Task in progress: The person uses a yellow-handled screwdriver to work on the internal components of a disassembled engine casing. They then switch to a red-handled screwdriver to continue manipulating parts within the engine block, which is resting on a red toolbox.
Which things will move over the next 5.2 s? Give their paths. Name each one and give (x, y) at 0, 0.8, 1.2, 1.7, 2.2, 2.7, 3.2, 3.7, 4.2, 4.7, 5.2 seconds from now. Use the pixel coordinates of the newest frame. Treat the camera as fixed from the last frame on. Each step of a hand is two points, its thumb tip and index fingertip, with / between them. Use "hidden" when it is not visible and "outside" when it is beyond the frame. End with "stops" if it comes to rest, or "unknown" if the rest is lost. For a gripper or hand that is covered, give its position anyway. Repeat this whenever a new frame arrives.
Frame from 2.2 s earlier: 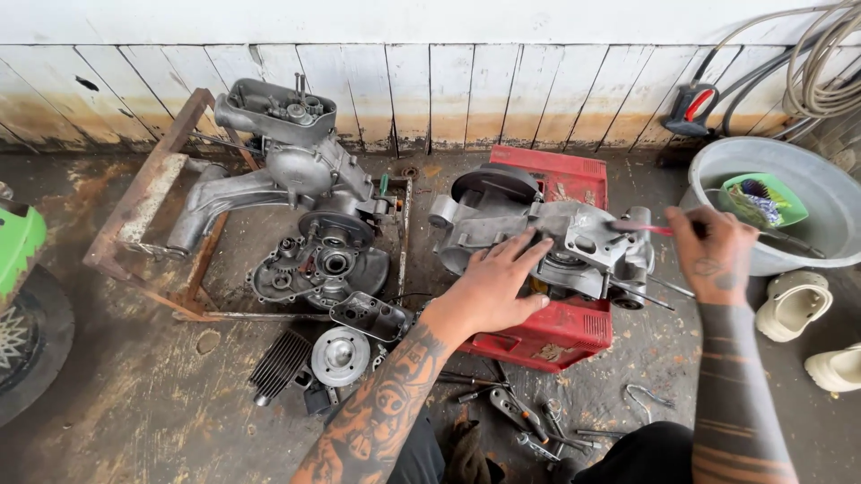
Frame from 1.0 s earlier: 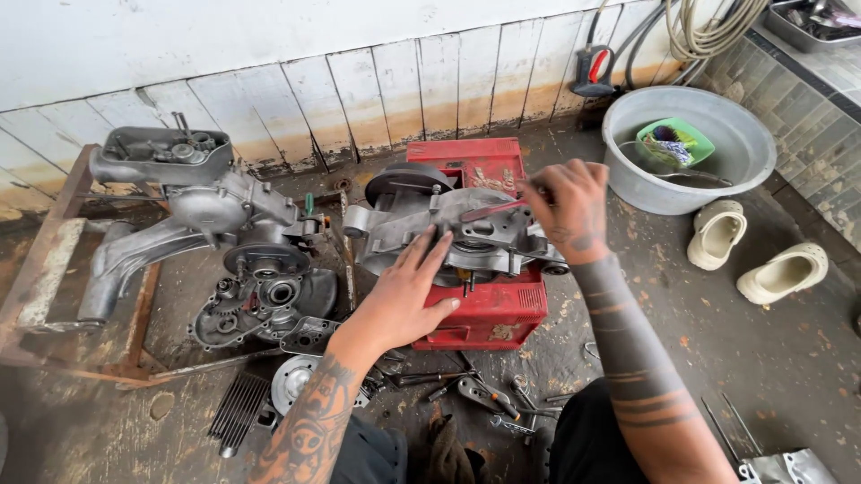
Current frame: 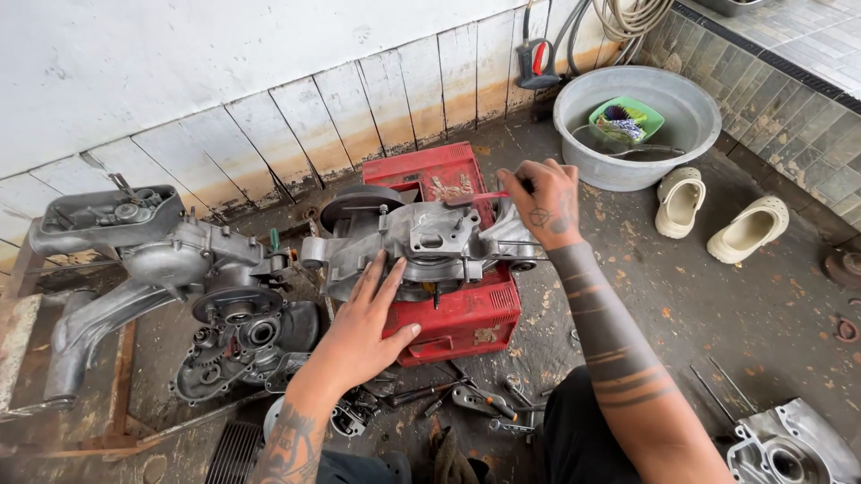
red-handled small brush: (484, 198) (499, 194) (510, 198) (593, 224) (665, 220) (729, 239) (685, 270) (518, 338) (470, 305) (470, 308) (473, 311)
left hand: (416, 327)/(402, 258) (413, 329)/(403, 262) (413, 327)/(401, 260) (417, 327)/(404, 259) (424, 318)/(399, 254) (418, 302)/(398, 249) (414, 310)/(395, 252) (393, 278)/(380, 232) (429, 273)/(390, 216) (421, 260)/(392, 215) (422, 262)/(391, 215)
right hand: (504, 174)/(522, 189) (519, 175)/(530, 191) (528, 178)/(541, 191) (610, 206)/(629, 220) (684, 224)/(685, 252) (741, 268)/(751, 275) (699, 315)/(694, 316) (526, 376)/(521, 344) (468, 333)/(470, 303) (471, 339)/(472, 309) (478, 350)/(479, 322)

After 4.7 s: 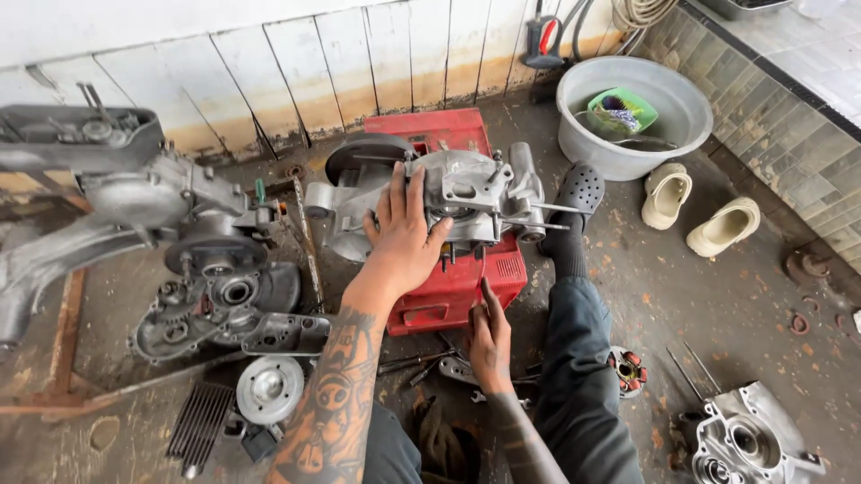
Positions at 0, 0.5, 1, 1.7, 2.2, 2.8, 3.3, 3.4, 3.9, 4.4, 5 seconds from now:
red-handled small brush: (482, 274) (484, 277) (489, 273) (488, 272) (489, 268) (493, 251) (450, 263) (461, 250) (474, 246) (461, 247) (464, 254)
left hand: (448, 216)/(420, 166) (448, 218)/(419, 166) (451, 218)/(422, 166) (450, 220)/(421, 166) (450, 220)/(422, 166) (443, 227)/(423, 162) (415, 217)/(404, 167) (414, 216)/(401, 172) (422, 215)/(401, 171) stops
right hand: (480, 305)/(483, 276) (487, 317)/(489, 289) (480, 317)/(492, 288) (484, 311)/(489, 284) (485, 299)/(497, 267) (477, 298)/(490, 266) (453, 300)/(452, 265) (462, 290)/(464, 254) (470, 288)/(475, 252) (474, 262)/(469, 239) (476, 281)/(464, 284)

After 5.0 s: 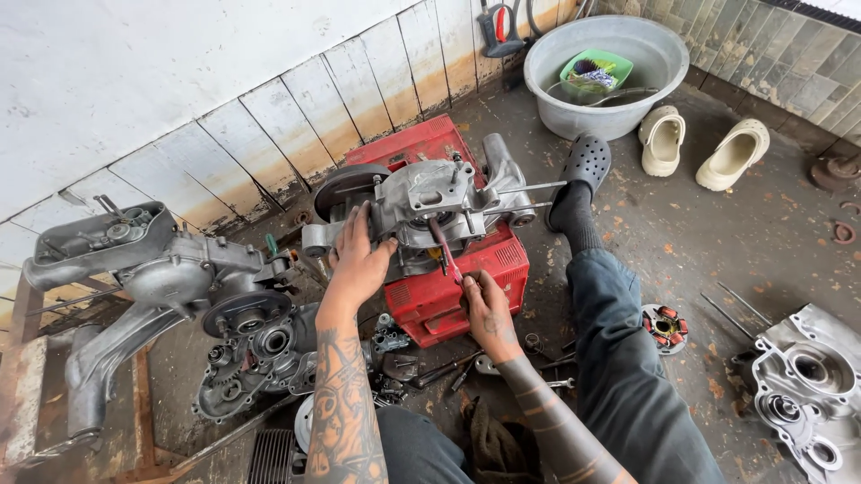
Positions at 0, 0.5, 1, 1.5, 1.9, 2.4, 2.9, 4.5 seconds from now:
red-handled small brush: (448, 255) (435, 253) (468, 245) (441, 257) (451, 247) (431, 264) (470, 262) (434, 251)
right hand: (465, 278)/(456, 283) (452, 281)/(449, 267) (479, 268)/(479, 254) (454, 284)/(448, 280) (464, 256)/(446, 264) (445, 281)/(444, 284) (482, 269)/(478, 265) (449, 280)/(445, 278)

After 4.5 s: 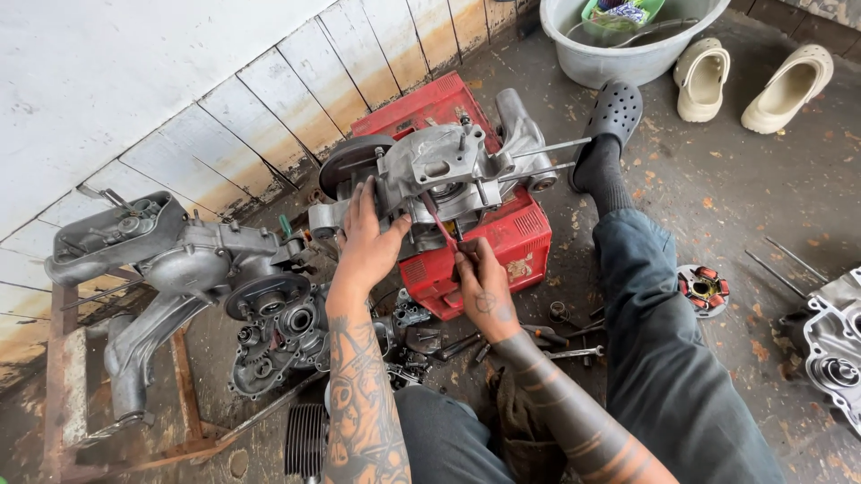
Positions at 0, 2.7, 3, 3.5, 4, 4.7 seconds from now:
red-handled small brush: (444, 229) (508, 402) (575, 365) (793, 300) (506, 227) (476, 207)
left hand: (410, 217)/(371, 179) (407, 246)/(374, 203) (419, 270)/(386, 223) (403, 312)/(387, 286) (480, 314)/(466, 293) (447, 313)/(435, 296)
right hand: (461, 258)/(457, 256) (539, 431)/(538, 418) (605, 412)/(591, 394) (857, 393)/(836, 361) (542, 235)/(537, 220) (505, 210)/(506, 202)

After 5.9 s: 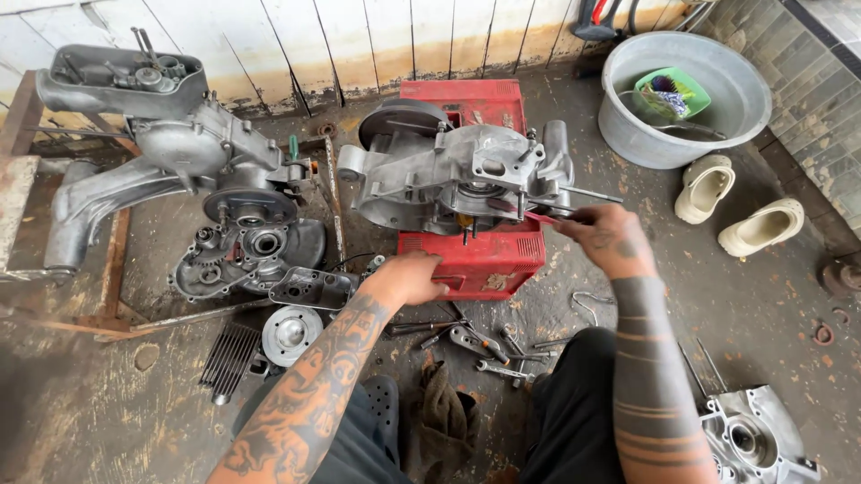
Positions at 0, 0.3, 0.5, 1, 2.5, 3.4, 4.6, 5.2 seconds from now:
red-handled small brush: (530, 215) (517, 223) (561, 211) (576, 208) (520, 244) (496, 230) (498, 239) (504, 236)
left hand: (444, 292)/(437, 265) (440, 291)/(435, 264) (435, 259)/(426, 242) (439, 243)/(429, 233) (470, 261)/(482, 245) (428, 222)/(437, 182) stops
right hand: (554, 228)/(562, 229) (543, 230)/(550, 228) (583, 220)/(592, 218) (602, 219)/(608, 217) (518, 250)/(522, 239) (510, 218)/(490, 233) (505, 231)/(491, 250) (508, 234)/(495, 253)

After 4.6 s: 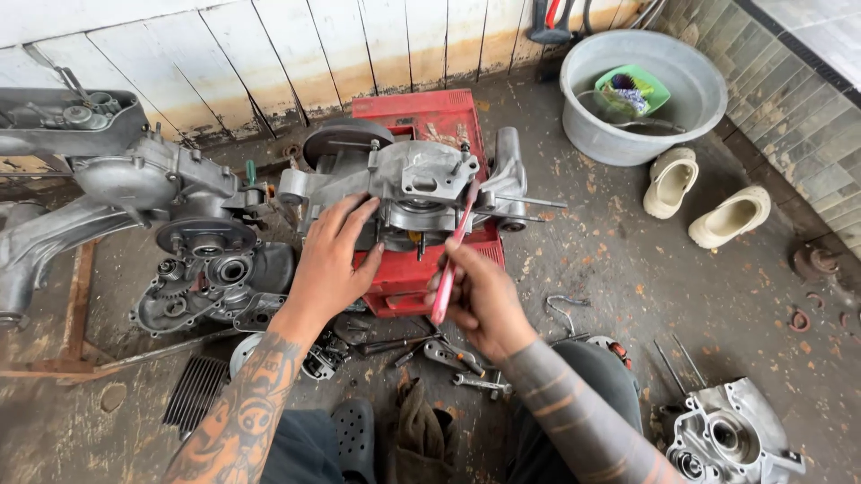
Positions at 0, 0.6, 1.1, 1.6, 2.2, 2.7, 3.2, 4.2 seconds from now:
red-handled small brush: (453, 253) (460, 249) (459, 240) (468, 237) (511, 192) (509, 174) (451, 210) (447, 217)
right hand: (458, 244)/(448, 264) (463, 246)/(454, 267) (464, 244)/(443, 260) (474, 233)/(452, 246) (517, 223)/(513, 195) (518, 212)/(514, 180) (477, 244)/(466, 210) (467, 252)/(462, 221)

